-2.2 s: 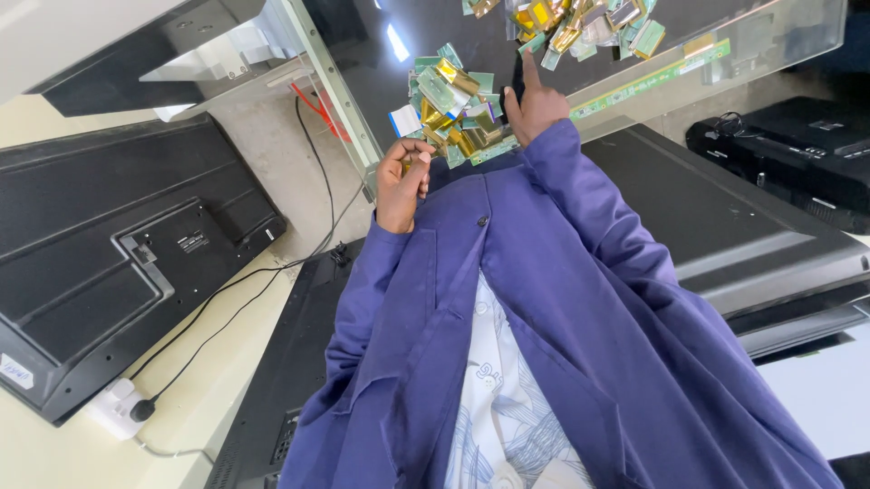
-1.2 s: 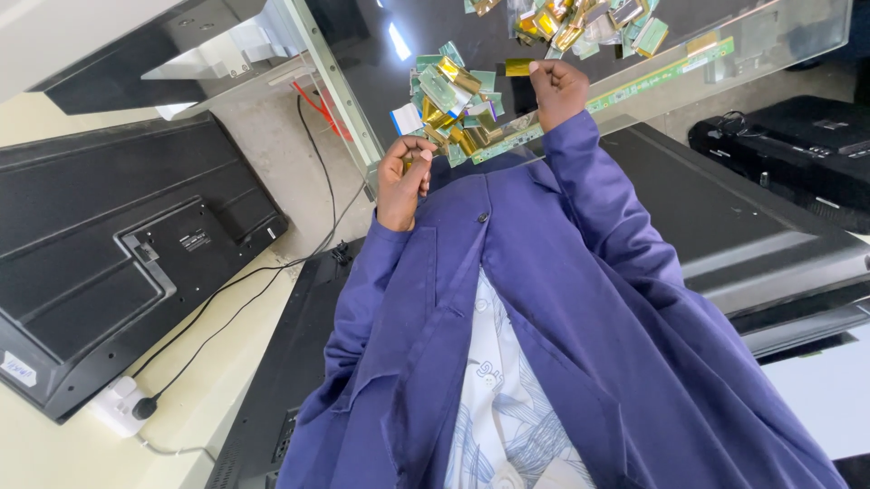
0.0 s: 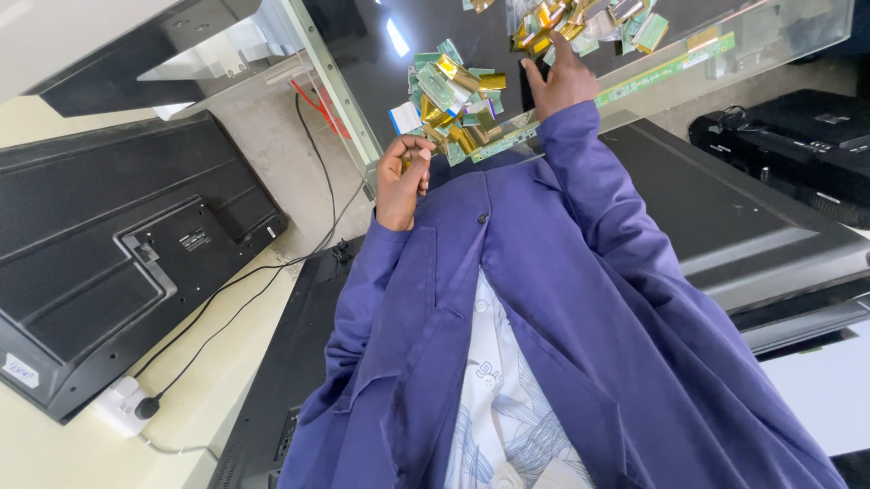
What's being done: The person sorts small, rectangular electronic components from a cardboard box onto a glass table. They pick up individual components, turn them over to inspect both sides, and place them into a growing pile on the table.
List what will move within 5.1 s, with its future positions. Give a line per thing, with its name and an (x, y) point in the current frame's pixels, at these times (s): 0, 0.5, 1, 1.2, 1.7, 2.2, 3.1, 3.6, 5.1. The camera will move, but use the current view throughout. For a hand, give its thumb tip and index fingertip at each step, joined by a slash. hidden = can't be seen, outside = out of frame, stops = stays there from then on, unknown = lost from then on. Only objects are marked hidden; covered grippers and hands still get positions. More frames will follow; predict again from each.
green and gold flexible chip film: (408, 159) (407, 161) (419, 146) (420, 144) (411, 151) (411, 155) (412, 154) (415, 155) (487, 142)
green and gold flexible chip film: (549, 54) (544, 56) (541, 59) (544, 57) (535, 66) (538, 60) (510, 75) (532, 67) (514, 126)
left hand: (426, 148)/(431, 152) (425, 149)/(430, 153) (377, 139)/(419, 114) (373, 139)/(420, 106) (400, 143)/(414, 134) (401, 145)/(413, 137) (406, 143)/(416, 136) (408, 142)/(419, 136) (479, 147)/(486, 140)
right hand: (524, 59)/(552, 34) (548, 52)/(551, 46) (524, 88)/(529, 66) (529, 88)/(533, 61) (523, 90)/(537, 75) (534, 81)/(543, 70) (528, 77)/(527, 88) (522, 83)/(547, 52) (535, 129)/(527, 125)

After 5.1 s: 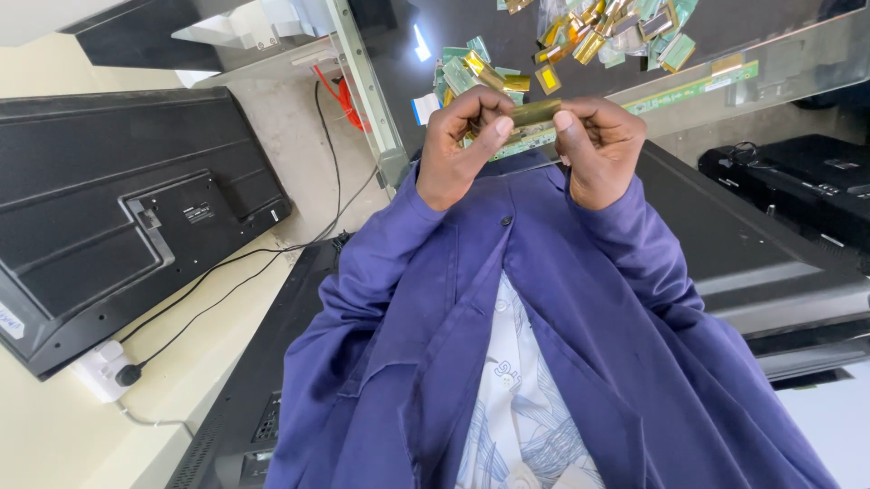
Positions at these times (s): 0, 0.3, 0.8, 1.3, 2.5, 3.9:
green and gold flexible chip film: (514, 118) (477, 101) (451, 97) (465, 104) (501, 138) (474, 124)
green and gold flexible chip film: (540, 111) (551, 73) (539, 82) (529, 83) outside (562, 21)
left hand: (506, 121)/(513, 117) (470, 101)/(465, 110) (454, 95)/(448, 85) (468, 103)/(468, 97) (497, 134)/(505, 129) (474, 130)/(480, 125)
right hand: (561, 114)/(553, 112) (547, 88)/(557, 59) (536, 92)/(551, 78) (545, 87)/(549, 91) outside (559, 23)/(561, 25)

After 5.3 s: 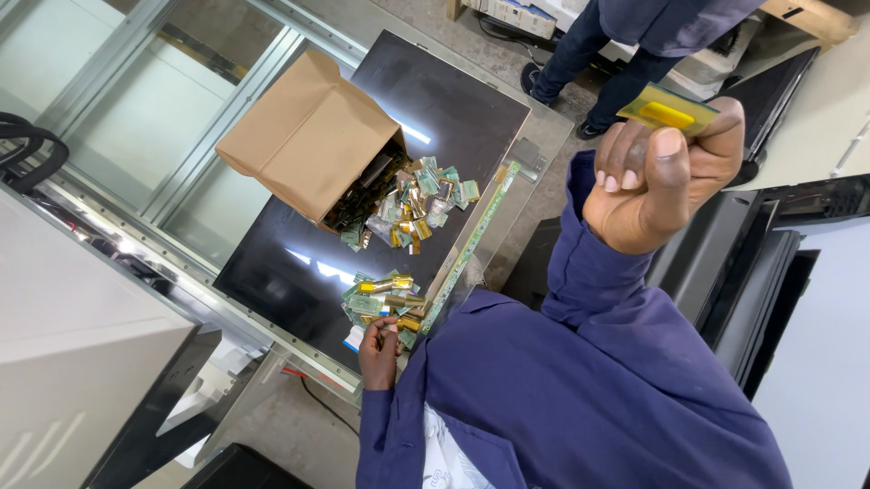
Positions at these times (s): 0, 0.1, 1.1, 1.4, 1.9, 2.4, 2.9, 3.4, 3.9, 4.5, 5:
green and gold flexible chip film: (402, 323) (403, 323) (403, 323) (404, 323) (404, 323) (406, 326) (407, 325) (378, 261) (522, 201) (673, 224) (651, 250)
green and gold flexible chip film: (667, 113) (667, 112) (656, 114) (653, 116) (648, 115) (843, 139) outside (794, 178) (727, 175) (770, 232) (666, 258)
left hand: (392, 327)/(396, 321) (392, 328)/(396, 321) (392, 327)/(396, 322) (392, 328)/(396, 322) (392, 329)/(396, 322) (400, 326)/(404, 319) (402, 323)/(406, 317) (371, 257)/(375, 249) (501, 219)/(505, 187) (639, 238)/(622, 209) (660, 257)/(681, 202)
right hand: (666, 136)/(679, 144) (667, 133)/(678, 144) (656, 134)/(668, 148) (654, 136)/(665, 148) (649, 134)/(663, 152) (828, 168)/(824, 163) (867, 206)/(847, 227) (728, 216)/(708, 224) (711, 201)/(746, 182) (764, 246)/(775, 268) (657, 263)/(661, 248)

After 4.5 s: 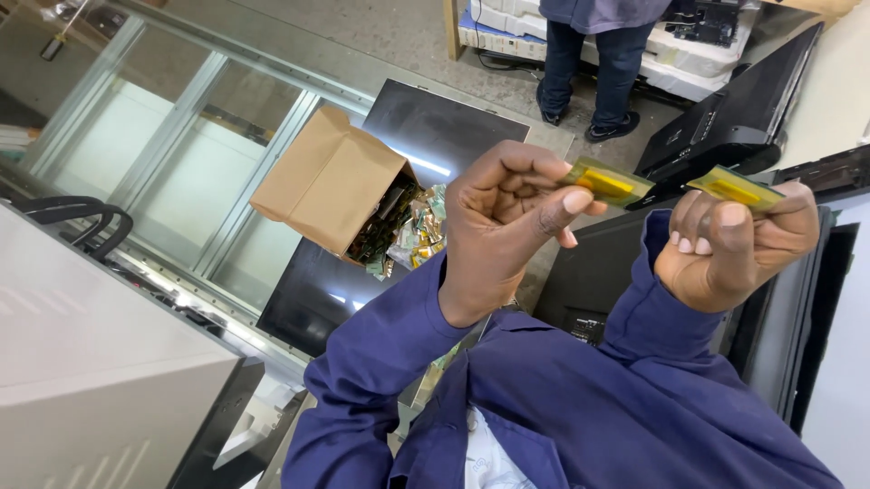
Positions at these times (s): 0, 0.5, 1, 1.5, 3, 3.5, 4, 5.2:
green and gold flexible chip film: (608, 182) (615, 217) (648, 198) (625, 222) (790, 212) (765, 215) (729, 203) (652, 306)
green and gold flexible chip film: (735, 189) (640, 226) (685, 210) (649, 210) (848, 273) (834, 268) (810, 260) (796, 256)
left hand: (581, 198)/(566, 178) (613, 217)/(620, 166) (620, 221)/(610, 221) (604, 226)/(601, 231) (760, 225)/(771, 197) (733, 227)/(744, 193) (709, 213)/(721, 200) (623, 304)/(629, 321)
right hand: (730, 202)/(751, 222) (631, 230)/(635, 219) (678, 228)/(682, 226) (651, 217)/(650, 213) (829, 279)/(850, 269) (816, 274)/(837, 269) (791, 264)/(814, 259) (785, 260)/(803, 253)

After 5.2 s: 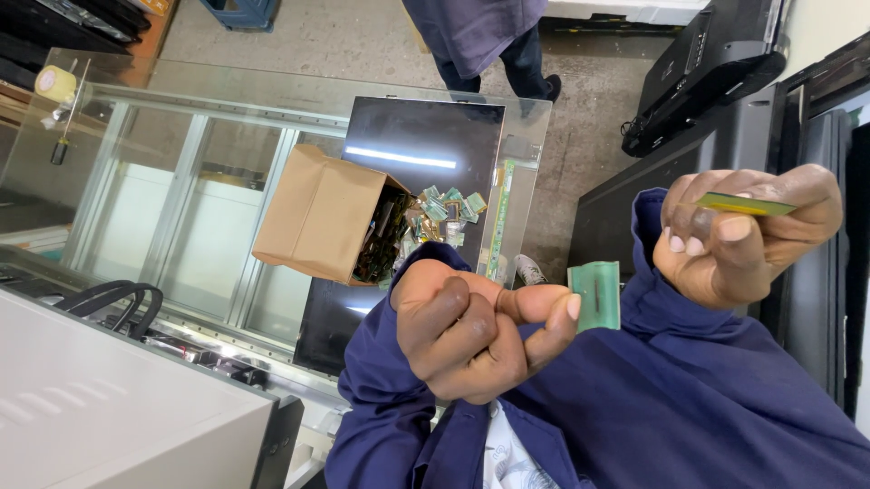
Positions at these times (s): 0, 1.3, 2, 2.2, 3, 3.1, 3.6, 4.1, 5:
green and gold flexible chip film: (594, 295) (600, 235) (602, 232) (598, 234) (606, 228) (606, 226) (597, 210) (600, 195) (589, 204)
green and gold flexible chip film: (745, 205) (732, 191) (727, 189) (726, 189) (727, 189) (727, 190) (727, 189) (639, 243) (621, 191)
left hand: (567, 299)/(574, 315) (568, 242)/(559, 260) (578, 242)/(563, 258) (575, 244)/(560, 259) (575, 236)/(566, 253) (578, 237)/(568, 253) (566, 220)/(557, 241) (580, 205)/(560, 232) (577, 222)/(587, 216)
right hand: (733, 211)/(753, 199) (718, 204)/(743, 197) (716, 200)/(736, 194) (715, 200)/(734, 196) (716, 199)/(737, 198) (716, 199)/(735, 196) (717, 199)/(736, 193) (640, 247)/(644, 232) (621, 203)/(634, 198)

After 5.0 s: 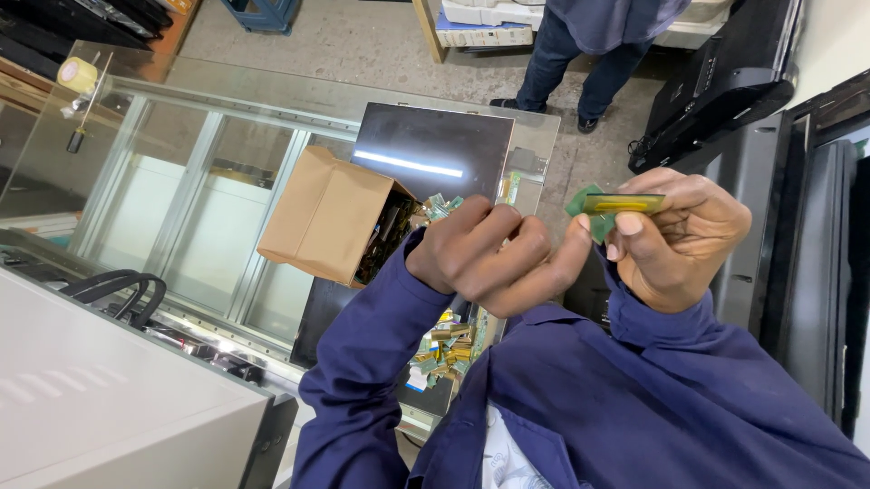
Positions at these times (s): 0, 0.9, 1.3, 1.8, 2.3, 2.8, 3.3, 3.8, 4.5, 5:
green and gold flexible chip film: (591, 213) (663, 209) (671, 200) (670, 199) (653, 195) (621, 191) (594, 193) (584, 197) (582, 254) (567, 241)
green and gold flexible chip film: (624, 204) (708, 194) (729, 208) (719, 205) (709, 202) (686, 198) (673, 197) (671, 196) (628, 246) (610, 222)
left hand: (579, 230)/(589, 225) (601, 195)/(595, 204) (604, 196)/(601, 206) (603, 195)/(599, 206) (592, 197)/(585, 209) (571, 197)/(559, 204) (546, 195)/(541, 202) (535, 197)/(526, 216) (583, 228)/(601, 252) (536, 216)/(559, 210)
right hand: (623, 215)/(636, 212) (694, 218)/(703, 200) (696, 220)/(707, 211) (693, 219)/(707, 209) (688, 217)/(700, 206) (673, 213)/(680, 200) (666, 211)/(673, 208) (666, 212)/(678, 212) (633, 249)/(626, 228) (607, 227)/(605, 217)

